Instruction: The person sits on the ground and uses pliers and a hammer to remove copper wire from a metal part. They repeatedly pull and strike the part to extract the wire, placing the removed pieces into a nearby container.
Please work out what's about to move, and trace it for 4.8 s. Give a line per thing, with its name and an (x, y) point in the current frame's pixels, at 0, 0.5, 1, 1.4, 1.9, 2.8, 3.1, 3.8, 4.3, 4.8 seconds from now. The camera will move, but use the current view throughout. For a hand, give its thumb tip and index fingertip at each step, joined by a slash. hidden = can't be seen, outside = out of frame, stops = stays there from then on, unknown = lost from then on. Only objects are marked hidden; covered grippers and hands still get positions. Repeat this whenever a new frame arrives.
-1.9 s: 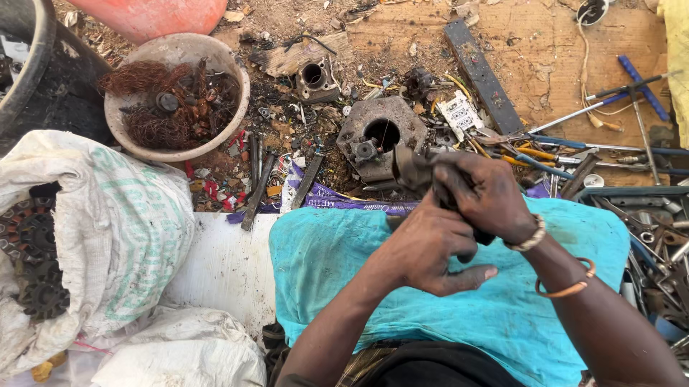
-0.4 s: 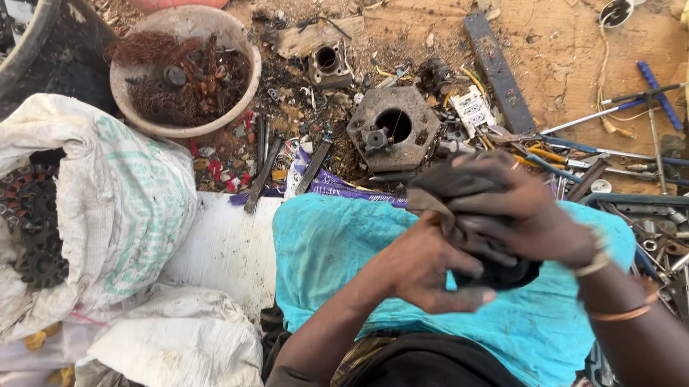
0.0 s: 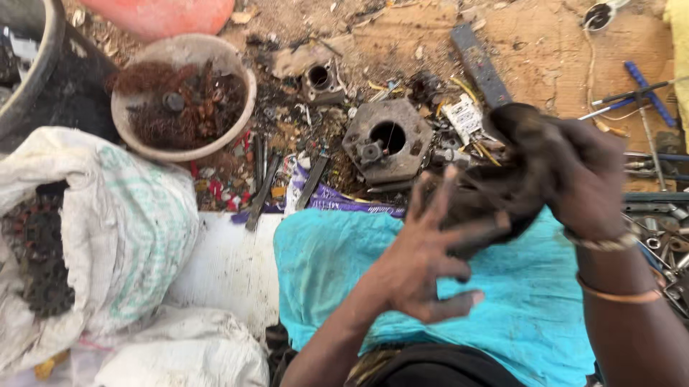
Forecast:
dark cloth rag: (506, 177) (471, 177) (453, 191) (479, 173) (469, 168) (436, 197) (467, 186) (490, 196) (432, 186) (482, 192)
left hand: (474, 297)/(454, 284) (487, 277)/(482, 256) (482, 282)/(485, 257) (478, 268)/(472, 250) (476, 263)/(481, 241) (470, 254)/(453, 183) (470, 262)/(466, 182) (497, 264)/(483, 199) (405, 174)/(384, 153) (541, 277)/(502, 199)
right hand: (537, 130)/(527, 136) (464, 185)/(470, 176) (461, 200)/(454, 185) (477, 125)/(476, 109) (464, 143)/(463, 127) (442, 184)/(437, 177) (476, 144)/(468, 134) (521, 145)/(520, 122) (483, 257)/(422, 191) (498, 208)/(505, 179)

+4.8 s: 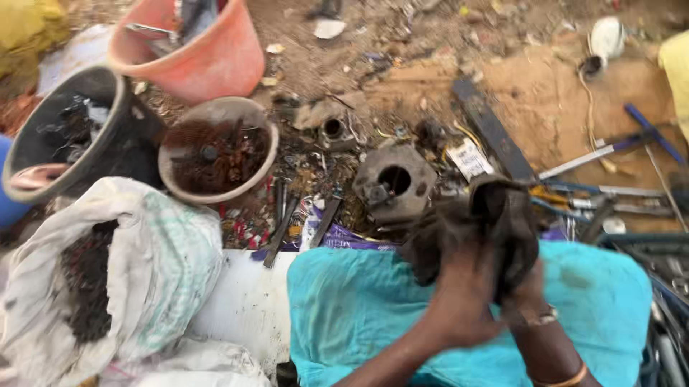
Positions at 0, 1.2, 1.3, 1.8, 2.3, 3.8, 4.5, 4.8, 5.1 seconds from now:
dark cloth rag: (479, 231) (443, 234) (450, 226) (378, 212) (519, 233) (345, 210) (244, 298) (258, 304) (258, 304)
left hand: (536, 315)/(495, 237) (434, 245)/(399, 192) (421, 236)/(404, 193) (341, 212)/(341, 194) (457, 302)/(462, 237) (361, 216)/(364, 205) (261, 266)/(248, 262) (390, 212)/(379, 178) (398, 211)/(386, 178)
right hand: (499, 247)/(505, 218) (469, 242)/(469, 228) (472, 245)/(470, 226) (443, 322)/(434, 260) (510, 231)/(523, 201) (507, 212)/(421, 204) (469, 234)/(464, 226) (474, 245)/(475, 238) (470, 250)/(464, 243)

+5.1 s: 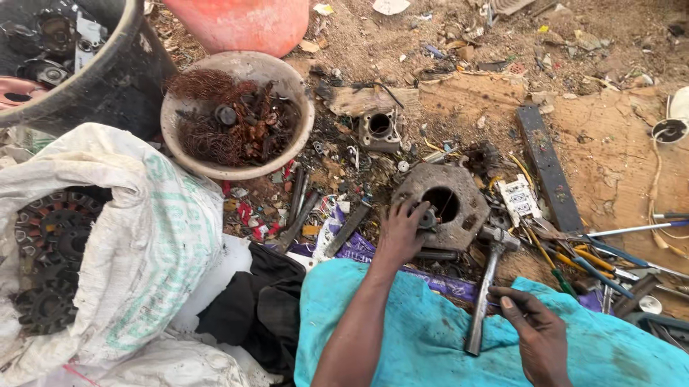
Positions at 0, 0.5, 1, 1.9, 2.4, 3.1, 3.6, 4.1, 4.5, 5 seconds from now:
small metal stator with copper windings: (424, 218) (423, 215) (409, 223) (414, 224) (420, 231) (415, 228) (406, 226) (411, 239) (403, 227) (394, 229)
left hand: (433, 237)/(430, 199) (427, 212)/(433, 190) (386, 199)/(422, 207) (400, 200)/(429, 217) (408, 207)/(427, 219) (414, 208)/(425, 214) (410, 209)/(407, 208) (406, 218)/(418, 222) (411, 213)/(413, 214) (382, 204)/(398, 213)
right hand: (507, 302)/(500, 290) (485, 255)/(496, 231) (464, 225)/(455, 213) (479, 228)/(469, 215) (482, 195)/(483, 175) (463, 208)/(467, 195) (453, 214)/(456, 201) (447, 212)/(447, 198) (465, 199)/(468, 186) (544, 231)/(545, 221)

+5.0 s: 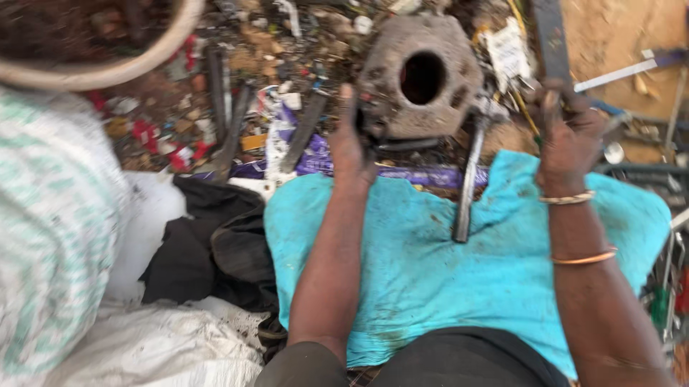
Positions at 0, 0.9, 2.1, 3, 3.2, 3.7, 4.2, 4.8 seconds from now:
small metal stator with copper windings: (368, 124) (352, 128) (369, 117) (385, 116) (390, 110) (394, 109) (404, 111) (408, 112)
yellow-handled pliers: (555, 116) (550, 116) (627, 72) (503, 187) (473, 194) (451, 145) (456, 113) (460, 112)
left hand: (344, 90)/(366, 98) (329, 91)/(345, 104) (348, 86)/(362, 100) (360, 83)/(390, 94) (359, 75)/(392, 88) (369, 82)/(397, 98) (383, 89)/(412, 105) (399, 95)/(416, 99)
right hand: (546, 95)/(545, 82) (544, 135)/(558, 118) (628, 96)/(642, 70) (508, 216)/(466, 158) (496, 232)/(439, 187) (460, 160)/(448, 138) (454, 132)/(452, 98) (457, 125)/(461, 90)

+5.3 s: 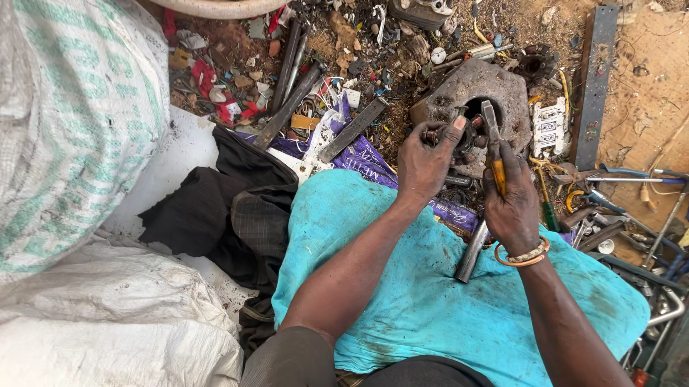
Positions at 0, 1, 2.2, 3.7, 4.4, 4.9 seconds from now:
small metal stator with copper windings: (454, 133) (450, 132) (432, 125) (453, 133) (422, 119) (444, 141)
yellow-handled pliers: (494, 153) (491, 155) (525, 193) (556, 223) stops
left hand: (463, 130)/(445, 135) (463, 124)/(446, 124) (449, 121)/(422, 110) (469, 143)/(452, 107) (439, 126)/(426, 104) (457, 149)/(458, 118)
right hand: (488, 173)/(503, 142) (478, 179)/(493, 149) (544, 208)/(538, 180) (660, 36)/(641, 9) (507, 155)/(482, 136) (560, 129)/(540, 110)

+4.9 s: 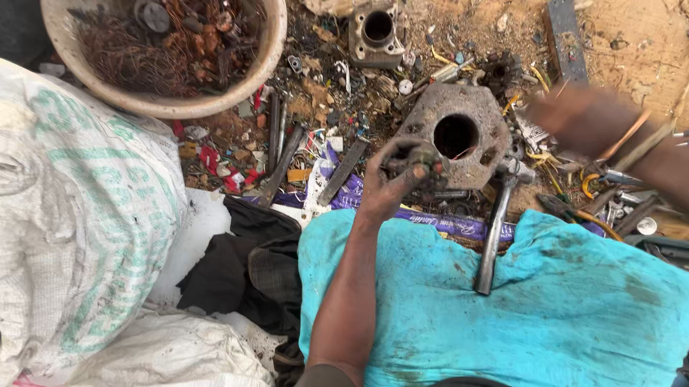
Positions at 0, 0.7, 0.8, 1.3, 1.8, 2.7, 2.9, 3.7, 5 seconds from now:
small metal stator with copper windings: (418, 167) (417, 161) (413, 153) (412, 148) (412, 160) (415, 149) (416, 156) (417, 157) (413, 168)
left hand: (430, 172)/(426, 142) (433, 162)/(423, 138) (427, 157)/(410, 138) (418, 157)/(402, 141) (412, 141)/(402, 138) (406, 128)/(413, 129) (404, 128)/(414, 126) (411, 142)/(409, 134) (413, 155)/(415, 147)
right hand: (537, 125)/(513, 112) (491, 148)/(472, 136) (479, 176)/(459, 171) (554, 129)/(538, 112) (486, 167)/(455, 145) (542, 100)/(508, 82) (488, 151)/(453, 133) (497, 138)/(460, 131) (484, 156)/(489, 144)

